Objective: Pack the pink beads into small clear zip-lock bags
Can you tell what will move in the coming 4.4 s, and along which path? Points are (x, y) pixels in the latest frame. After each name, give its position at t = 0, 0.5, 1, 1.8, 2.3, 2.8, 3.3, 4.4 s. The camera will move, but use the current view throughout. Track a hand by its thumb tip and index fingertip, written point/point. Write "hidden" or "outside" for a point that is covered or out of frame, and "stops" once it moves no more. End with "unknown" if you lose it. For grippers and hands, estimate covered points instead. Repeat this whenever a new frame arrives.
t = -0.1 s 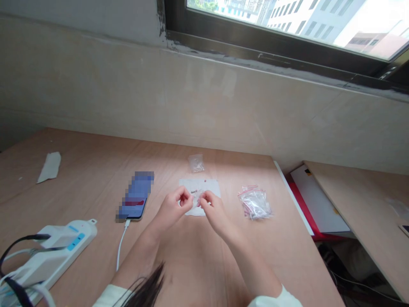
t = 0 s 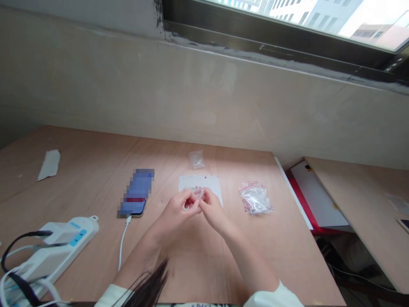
small clear zip-lock bag: (196, 197) (188, 200) (185, 198) (187, 198) (194, 199) (192, 209) (194, 213) (195, 159)
left hand: (196, 200)/(192, 206) (179, 199)/(179, 204) (174, 198)/(172, 199) (180, 199)/(179, 200) (191, 187)/(192, 190) (188, 194)/(188, 197) (195, 195)/(195, 204) (173, 197)/(176, 197)
right hand: (198, 198)/(197, 197) (199, 195)/(202, 195) (198, 200)/(199, 203) (201, 196)/(202, 197) (206, 190)/(206, 188) (200, 194)/(200, 197) (198, 193)/(201, 198) (245, 199)/(247, 194)

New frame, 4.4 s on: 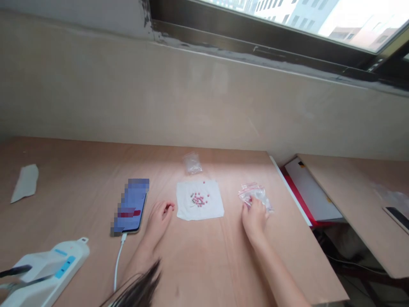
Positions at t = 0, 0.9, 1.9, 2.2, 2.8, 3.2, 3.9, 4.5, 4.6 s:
small clear zip-lock bag: (249, 199) (199, 210) (191, 212) (186, 211) (182, 209) (188, 207) (191, 207) (198, 218) (197, 217)
left hand: (172, 207)/(175, 207) (194, 211)/(190, 218) (178, 210)/(180, 210) (172, 211)/(175, 215) (173, 212)/(170, 212) (180, 204)/(175, 205) (180, 217)/(178, 216) (193, 205)/(193, 208) (193, 205)/(192, 207)
right hand: (246, 202)/(247, 196) (202, 215)/(196, 215) (197, 209)/(193, 208) (198, 200)/(198, 200) (198, 208)/(199, 212) (199, 206)/(201, 210) (204, 203)/(205, 203) (206, 201)/(207, 205) (206, 200)/(207, 203)

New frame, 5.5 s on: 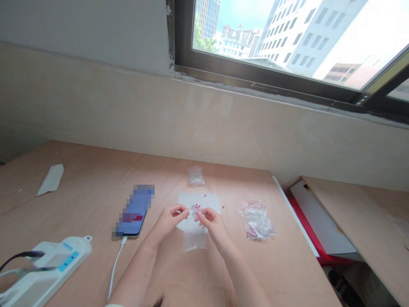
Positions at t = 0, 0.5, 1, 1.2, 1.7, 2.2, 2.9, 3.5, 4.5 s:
small clear zip-lock bag: (194, 231) (195, 175) stops
small clear zip-lock bag: hidden hidden hidden hidden hidden (251, 216) (201, 216) (196, 223) (189, 230)
pink bead: (224, 206) (223, 205) (222, 203) (224, 205) (210, 205) hidden hidden hidden hidden
left hand: (191, 210)/(190, 218) (175, 213)/(178, 214) (175, 215)/(179, 215) (175, 215)/(179, 215) (176, 215)/(179, 216) (176, 216)/(179, 217) (191, 209)/(192, 221) (195, 225)/(187, 232) (179, 227)/(178, 232)
right hand: (198, 215)/(198, 220) (203, 177)/(206, 177) (224, 204)/(222, 205) (225, 206)/(223, 206) (213, 205)/(211, 203) (249, 222)/(245, 218) (214, 223)/(202, 217) (196, 221)/(196, 231) (195, 225)/(196, 219)

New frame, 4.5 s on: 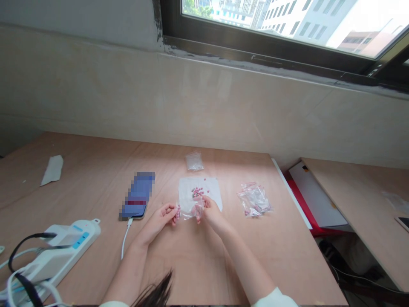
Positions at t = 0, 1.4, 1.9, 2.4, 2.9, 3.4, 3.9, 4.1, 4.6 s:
small clear zip-lock bag: (189, 211) (189, 199) (188, 201) (186, 197) (194, 204) (194, 210) (201, 210) (197, 212) (192, 158)
left hand: (180, 208)/(179, 212) (185, 193)/(181, 200) (184, 195)/(181, 198) (182, 211)/(183, 207) (193, 190)/(192, 197) (191, 196)/(190, 202) (197, 193)/(194, 201) (193, 194)/(189, 202) (175, 193)/(177, 195)
right hand: (195, 206)/(196, 201) (198, 201)/(198, 198) (198, 201)/(197, 198) (202, 196)/(201, 196) (206, 192)/(205, 191) (201, 195)/(201, 200) (198, 190)/(199, 195) (197, 194)/(199, 200) (200, 162)/(200, 163)

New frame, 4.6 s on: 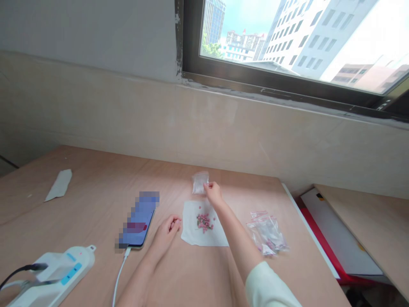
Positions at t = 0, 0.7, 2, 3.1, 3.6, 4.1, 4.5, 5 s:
small clear zip-lock bag: hidden (262, 231) (206, 236) (192, 230) (193, 228) (190, 229) (188, 227) (187, 225)
pink bead: hidden hidden hidden hidden (237, 201) (246, 191) (251, 184) (216, 218)
left hand: (181, 220)/(182, 222) (183, 223)/(183, 223) (201, 234)/(200, 238) (182, 228)/(178, 236) (184, 224)/(181, 229) (180, 227)/(175, 235) (178, 225)/(175, 233) (178, 225)/(177, 227)
right hand: (208, 185)/(208, 186) (259, 237)/(254, 234) (207, 231)/(205, 232) (204, 236)/(207, 238) (205, 234)/(206, 236) unknown

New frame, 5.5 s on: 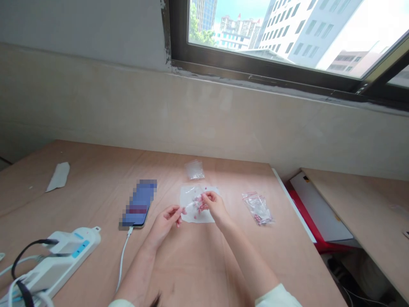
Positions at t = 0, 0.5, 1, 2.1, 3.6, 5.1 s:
small clear zip-lock bag: (192, 204) (194, 211) (194, 217) (196, 204) (193, 198) (198, 198)
left hand: (182, 209)/(184, 211) (192, 197)/(191, 202) (188, 203)/(188, 201) (189, 197)/(189, 204) (191, 195)/(191, 197) (193, 201)/(194, 200)
right hand: (201, 194)/(201, 198) (200, 200)/(201, 202) (199, 208)/(200, 210) (203, 202)/(200, 210) (201, 188)/(197, 188) (208, 185)/(207, 188)

